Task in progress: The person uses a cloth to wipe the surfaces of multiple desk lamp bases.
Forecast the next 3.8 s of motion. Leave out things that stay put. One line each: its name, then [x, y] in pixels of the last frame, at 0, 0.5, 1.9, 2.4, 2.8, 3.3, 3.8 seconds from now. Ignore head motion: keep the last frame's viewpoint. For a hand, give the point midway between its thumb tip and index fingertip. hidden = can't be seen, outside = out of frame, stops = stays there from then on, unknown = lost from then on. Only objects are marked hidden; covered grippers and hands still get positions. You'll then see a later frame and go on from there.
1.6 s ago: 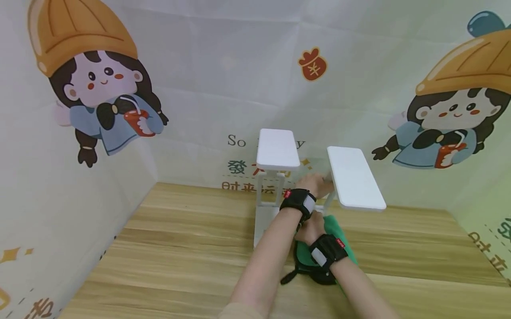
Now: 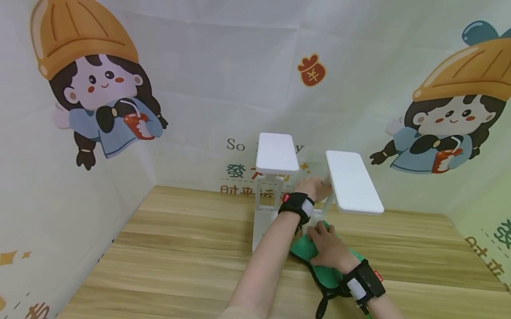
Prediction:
green cloth with black trim: [327, 263] [328, 265] [326, 248] [327, 254] [330, 268] [328, 258] [328, 253]
right hand: [302, 244] [301, 245] [303, 228] [304, 232] [305, 238] [307, 233] [305, 228]

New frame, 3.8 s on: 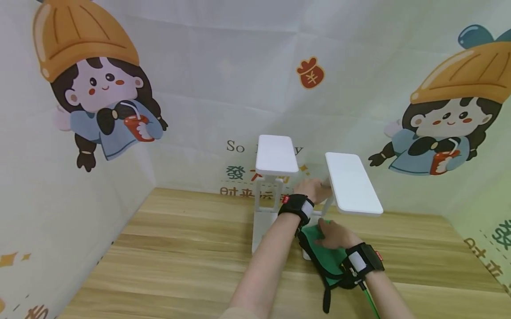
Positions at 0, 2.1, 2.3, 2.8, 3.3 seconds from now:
green cloth with black trim: [327, 254] [328, 244] [328, 247] [343, 253] hidden
right hand: [305, 230] [291, 223] [293, 231] [303, 241] unknown

